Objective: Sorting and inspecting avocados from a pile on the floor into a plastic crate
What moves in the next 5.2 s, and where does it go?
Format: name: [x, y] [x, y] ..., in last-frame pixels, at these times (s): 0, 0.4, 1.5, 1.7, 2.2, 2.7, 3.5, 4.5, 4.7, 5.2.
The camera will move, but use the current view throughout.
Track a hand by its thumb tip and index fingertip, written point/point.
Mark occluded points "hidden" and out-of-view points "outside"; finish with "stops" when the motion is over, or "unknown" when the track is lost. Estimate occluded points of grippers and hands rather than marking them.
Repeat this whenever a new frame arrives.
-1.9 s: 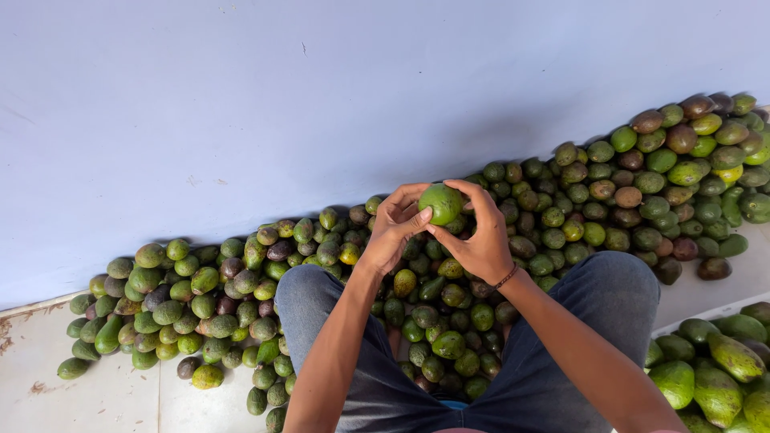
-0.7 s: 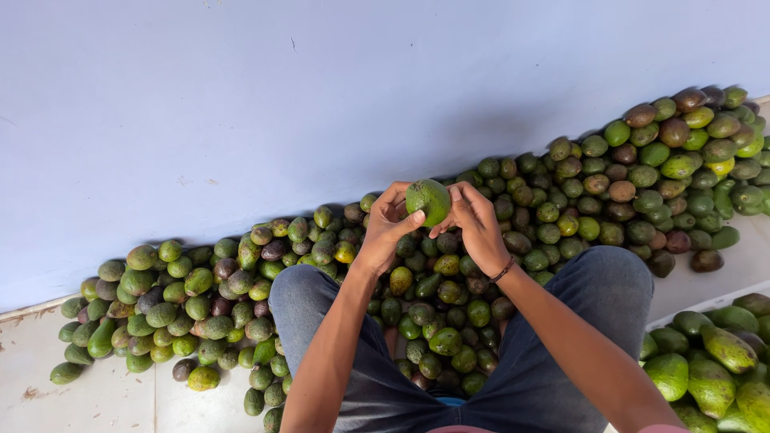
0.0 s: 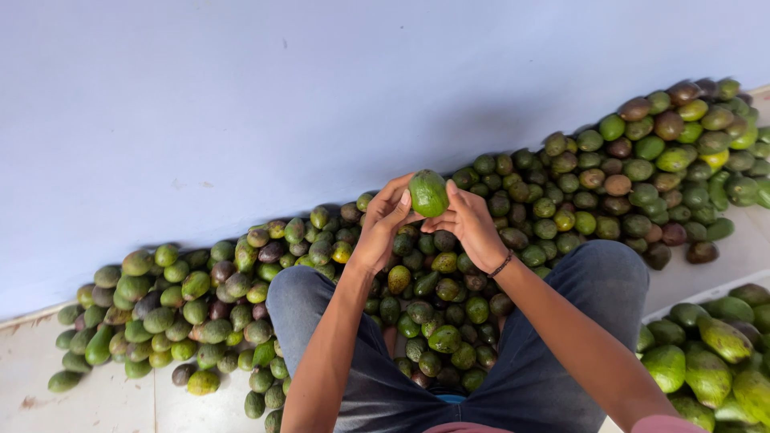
round green avocado: [428, 194] [532, 179] outside outside outside hidden hidden hidden hidden hidden
left hand: [412, 195]/[422, 174] [408, 203]/[407, 189] [411, 207]/[413, 203] [412, 207]/[414, 202] [404, 201]/[408, 196] [387, 193]/[394, 187] [376, 186]/[382, 179] [391, 188]/[420, 196] [398, 203]/[399, 195] [392, 198]/[413, 192]
right hand: [445, 186]/[426, 205] [548, 176]/[520, 173] outside outside outside [529, 205]/[531, 194] [461, 244]/[455, 211] [409, 216]/[410, 180] [407, 224]/[409, 185] [416, 216]/[422, 170]

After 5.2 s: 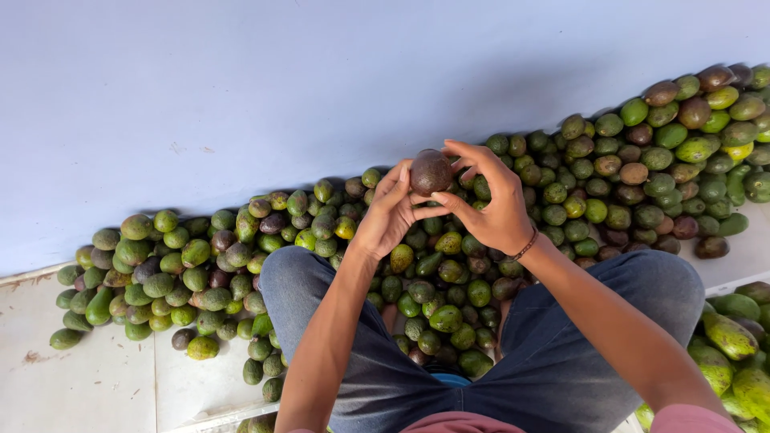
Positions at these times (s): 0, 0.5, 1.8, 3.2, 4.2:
dark brown avocado: [431, 172] [431, 187] [429, 177] outside [295, 413]
left hand: [410, 171]/[430, 166] [408, 175]/[418, 180] [410, 167]/[428, 181] outside [263, 359]/[249, 351]
right hand: [434, 192]/[445, 143] [422, 210]/[435, 161] [428, 196]/[431, 153] [466, 150]/[458, 163] [457, 171]/[453, 175]

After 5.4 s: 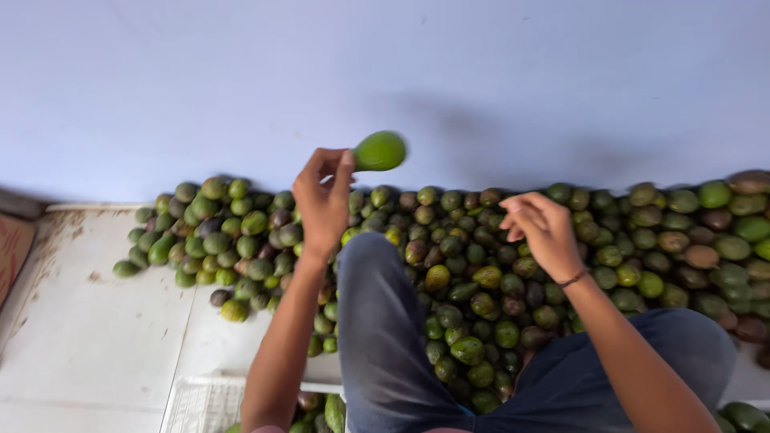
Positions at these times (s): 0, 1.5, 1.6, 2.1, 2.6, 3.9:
long pear-shaped green avocado: [379, 152] [507, 198] [499, 203] [501, 209] [503, 205] [511, 194]
left hand: [349, 159]/[351, 160] [486, 185]/[492, 166] [483, 189]/[482, 169] [491, 194]/[495, 169] [481, 188]/[490, 172] [487, 187]/[507, 189]
right hand: [512, 204]/[503, 203] [504, 213]/[513, 179] [500, 222]/[499, 194] [500, 228]/[503, 188] [491, 231]/[508, 182] [495, 222]/[523, 168]

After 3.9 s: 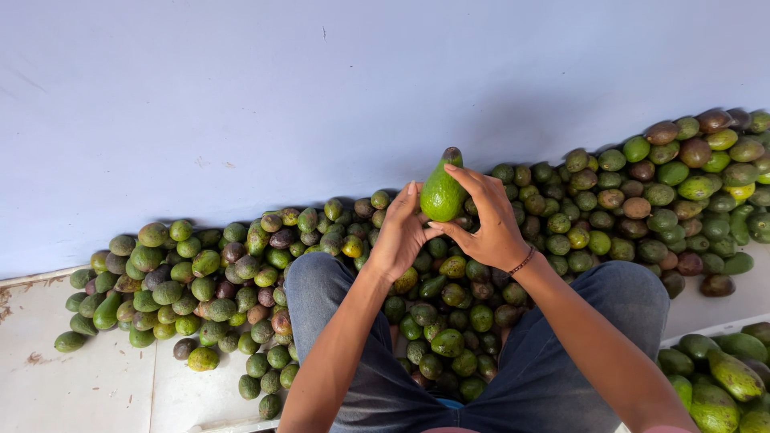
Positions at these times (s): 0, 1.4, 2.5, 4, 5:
long pear-shaped green avocado: [443, 189] [445, 196] [444, 208] outside hidden
left hand: [419, 186]/[440, 184] [427, 194]/[433, 191] [427, 189]/[452, 196] [434, 206]/[439, 204] [425, 200]/[428, 197]
right hand: [434, 218]/[448, 162] [436, 222]/[454, 155] [428, 234]/[450, 166] outside [764, 278]/[768, 284]

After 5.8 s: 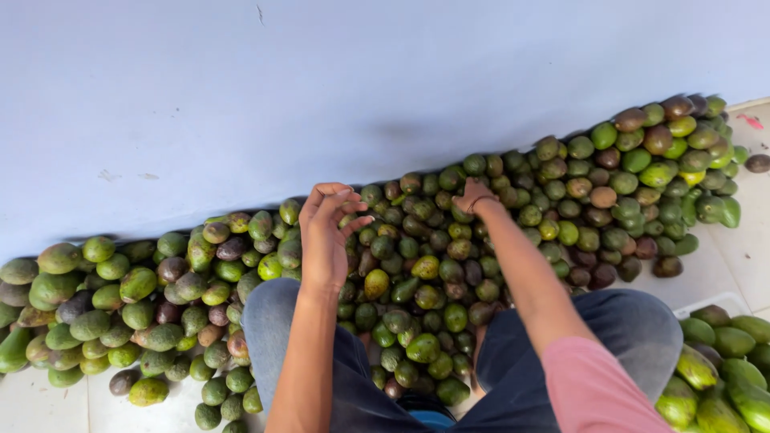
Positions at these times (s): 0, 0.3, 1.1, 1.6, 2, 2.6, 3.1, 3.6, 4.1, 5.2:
small dark green avocado: hidden hidden [442, 248] [453, 246] [464, 265] [467, 261] [462, 267] [462, 264] [467, 268] [459, 273]
left hand: [345, 192]/[349, 195] [351, 192]/[358, 195] [427, 221]/[443, 221] [430, 233]/[441, 236] [442, 236]/[469, 248] [440, 242]/[476, 239] [447, 240]/[460, 257] [435, 239]/[466, 243] [439, 236]/[468, 245] [440, 230]/[453, 250]
right hand: [453, 197]/[468, 180] [459, 194]/[474, 179] [450, 235]/[439, 225] [441, 262]/[459, 214] [441, 275]/[465, 216] [442, 265]/[464, 211] [439, 273]/[458, 219] [443, 265]/[459, 218] [443, 281]/[462, 216] [433, 286]/[452, 227]

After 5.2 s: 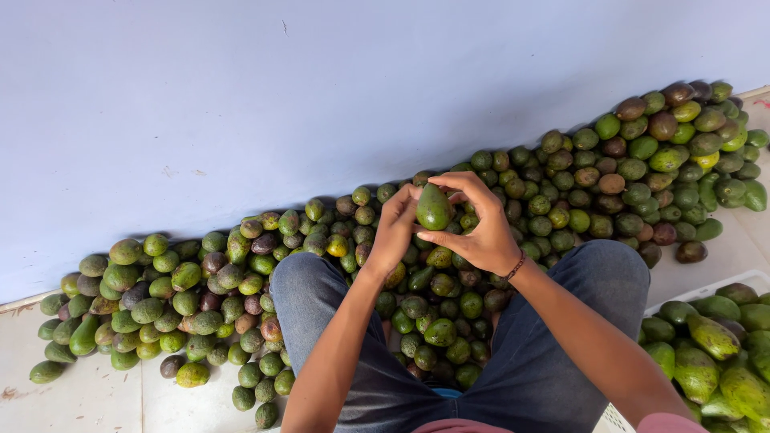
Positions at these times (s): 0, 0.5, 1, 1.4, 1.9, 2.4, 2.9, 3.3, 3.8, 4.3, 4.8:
small dark green avocado: [433, 208] [423, 191] [225, 354] outside outside outside hidden hidden hidden hidden hidden
plump green avocado: hidden hidden hidden hidden hidden hidden hidden hidden [174, 342] [352, 184] [435, 200]
left hand: [422, 184]/[437, 203] [406, 180]/[434, 181] [221, 354]/[240, 336] outside outside [220, 373]/[211, 364] [206, 354]/[195, 331] [206, 362]/[189, 347] [192, 343]/[169, 343] [368, 200]/[334, 164] [427, 225]/[408, 182]
right hand: [419, 230]/[431, 178] [422, 218]/[439, 164] [458, 192]/[458, 175] [450, 198]/[451, 180] [462, 198]/[462, 183] [463, 204]/[464, 193] [464, 215]/[463, 202] [460, 218]/[458, 206] [453, 212]/[450, 200] [432, 200]/[425, 185] [429, 217]/[438, 178]

